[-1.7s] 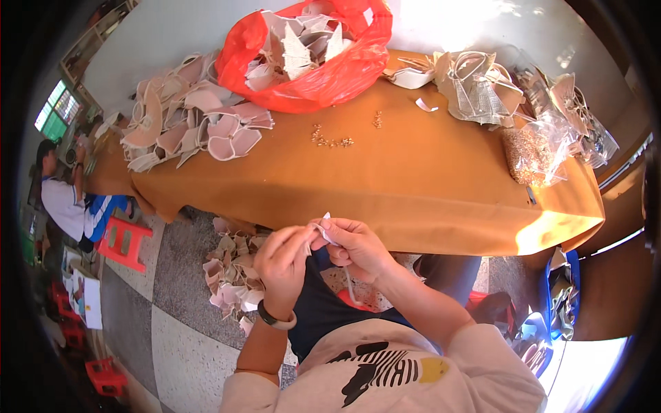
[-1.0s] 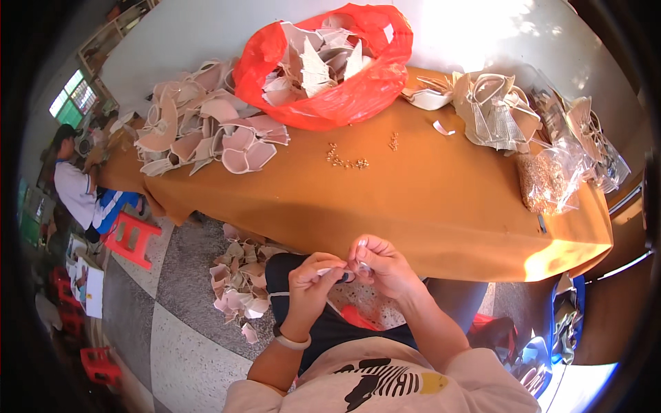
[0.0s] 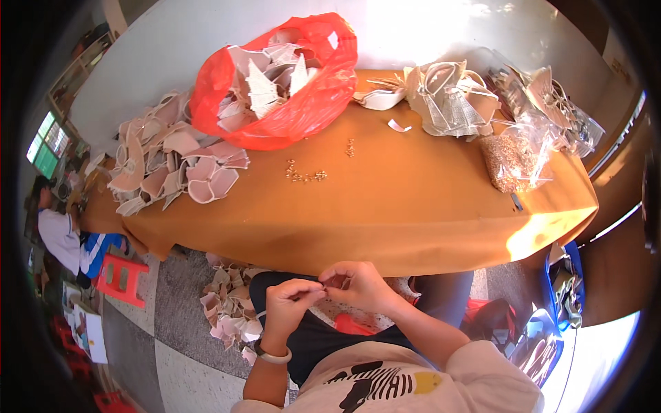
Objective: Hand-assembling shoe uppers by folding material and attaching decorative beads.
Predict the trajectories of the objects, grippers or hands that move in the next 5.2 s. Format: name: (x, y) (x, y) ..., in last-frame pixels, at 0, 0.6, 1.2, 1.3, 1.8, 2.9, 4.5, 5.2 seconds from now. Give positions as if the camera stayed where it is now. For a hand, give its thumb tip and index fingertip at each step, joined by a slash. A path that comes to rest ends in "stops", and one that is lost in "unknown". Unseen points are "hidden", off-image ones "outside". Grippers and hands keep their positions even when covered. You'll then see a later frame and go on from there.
thin pale pink strap with buckle: (323, 289) (318, 289) (326, 293) (328, 285) (329, 292) (348, 273) (333, 276) (346, 292)
left hand: (322, 292)/(319, 285) (321, 294)/(317, 281) (328, 297)/(322, 280) (324, 290)/(322, 281) (327, 283)/(330, 281) (334, 277)/(342, 278) (341, 279)/(342, 285) (345, 303)/(345, 301)
right hand: (329, 289)/(327, 282) (329, 292)/(331, 287) (335, 296)/(334, 291) (334, 290)/(335, 284) (342, 280)/(337, 274) (353, 265)/(351, 263) (348, 281)/(344, 275) (362, 306)/(358, 300)

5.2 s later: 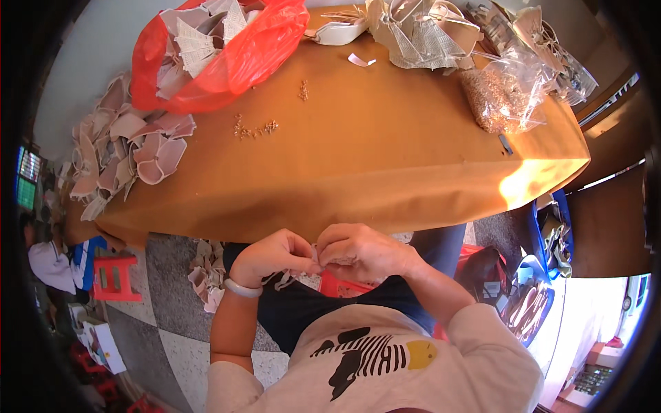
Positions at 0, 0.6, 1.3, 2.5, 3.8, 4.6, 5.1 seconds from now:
thin pale pink strap with buckle: (315, 258) (311, 273) (311, 243) (312, 233) (318, 238) (309, 256) (315, 242)
left hand: (315, 271)/(316, 269) (316, 279)/(316, 277) (311, 246)/(310, 240) (304, 235)/(307, 231) (312, 238)/(302, 221) (309, 240)/(307, 221) (312, 241)/(298, 217)
right hand: (335, 272)/(329, 267) (331, 278)/(323, 275) (320, 248)/(321, 242) (323, 237)/(323, 227) (323, 234)/(318, 237) (336, 248)/(325, 241) (327, 243)/(328, 232)

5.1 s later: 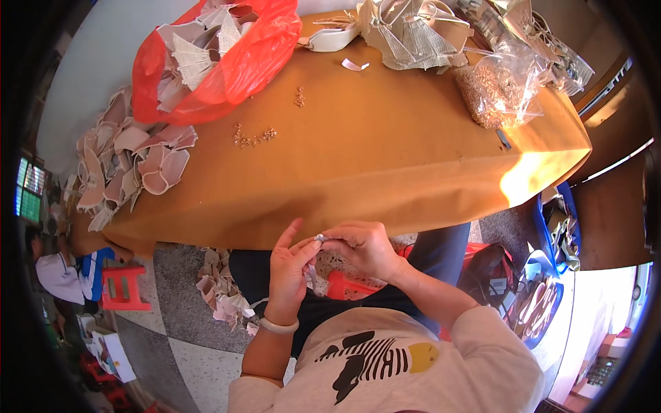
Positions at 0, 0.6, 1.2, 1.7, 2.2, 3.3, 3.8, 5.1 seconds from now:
thin pale pink strap with buckle: (317, 245) (325, 287) (278, 308) hidden hidden hidden hidden hidden
beige pleated shoe upper with pink lining: (409, 38) (409, 38) (409, 38) (409, 38) (410, 38) outside (364, 157) (293, 230)
left hand: (314, 244)/(300, 221) (315, 287)/(314, 276) (216, 331)/(222, 335) (207, 334)/(193, 331) (218, 296)/(206, 283) (254, 274)/(243, 257) (346, 234)/(340, 208) (290, 238)/(272, 211)
right hand: (328, 245)/(329, 234) (341, 286)/(336, 282) (345, 298)/(338, 291) (332, 37)/(325, 23) (370, 41)/(369, 38) outside (460, 135)/(430, 119) (318, 212)/(330, 211)

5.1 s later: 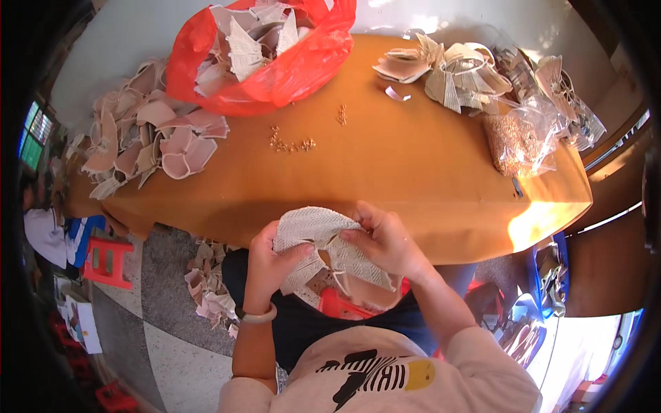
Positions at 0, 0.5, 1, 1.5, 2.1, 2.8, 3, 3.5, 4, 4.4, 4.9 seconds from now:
beige pleated shoe upper with pink lining: (320, 243) (278, 249) (276, 222) (267, 216) (285, 210) (292, 219) (280, 211) (268, 199) (273, 196) (287, 197) (286, 198)
left hand: (314, 250)/(299, 220) (289, 253)/(273, 229) (276, 228)/(282, 220) (280, 234)/(274, 221) (298, 227)/(288, 210) (297, 236)/(279, 217) (286, 230)/(277, 215) (282, 218)/(278, 207) (292, 208)/(281, 196) stops
right hand: (348, 230)/(359, 230) (315, 208)/(313, 211) (326, 141)/(324, 140) (328, 147)/(330, 146) (315, 233)/(315, 225) (314, 225)/(327, 202) (315, 197)/(321, 184) (315, 149)/(315, 145) (306, 196)/(304, 192) (306, 204)/(301, 196) (303, 199)/(302, 191)

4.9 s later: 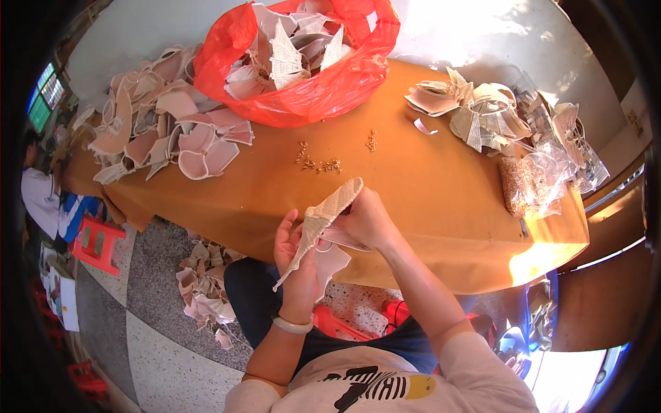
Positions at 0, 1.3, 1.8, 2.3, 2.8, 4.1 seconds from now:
beige pleated shoe upper with pink lining: (320, 222) (307, 225) (304, 231) (300, 228) (300, 229) (311, 236)
left hand: (315, 230)/(300, 211) (300, 226)/(303, 216) (295, 231)/(298, 218) (281, 231)/(291, 221) (292, 231)/(297, 223) (336, 248)/(326, 225)
right hand: (326, 220)/(325, 212) (327, 224)/(325, 220) (322, 217)/(337, 199) (316, 228)/(315, 202) (346, 160)/(346, 157) (336, 234)/(345, 231)

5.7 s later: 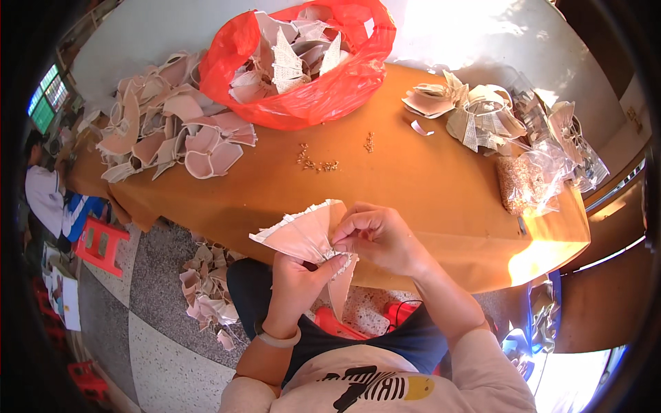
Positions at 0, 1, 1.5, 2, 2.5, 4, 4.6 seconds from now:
beige pleated shoe upper with pink lining: (312, 240) (320, 259) (325, 240) (323, 242) (333, 247) (337, 247) (334, 240)
left hand: (344, 258)/(336, 240) (332, 278)/(328, 270) (333, 261)/(335, 254) (323, 248)/(326, 241) (325, 257)/(330, 247) (328, 253)/(329, 244) (324, 244)/(323, 234)
right hand: (339, 246)/(336, 242) (338, 270)/(352, 261) (342, 247)/(348, 238) (340, 163)/(344, 161) (363, 166)/(361, 168) (351, 168)/(350, 165) (345, 188)/(343, 183)

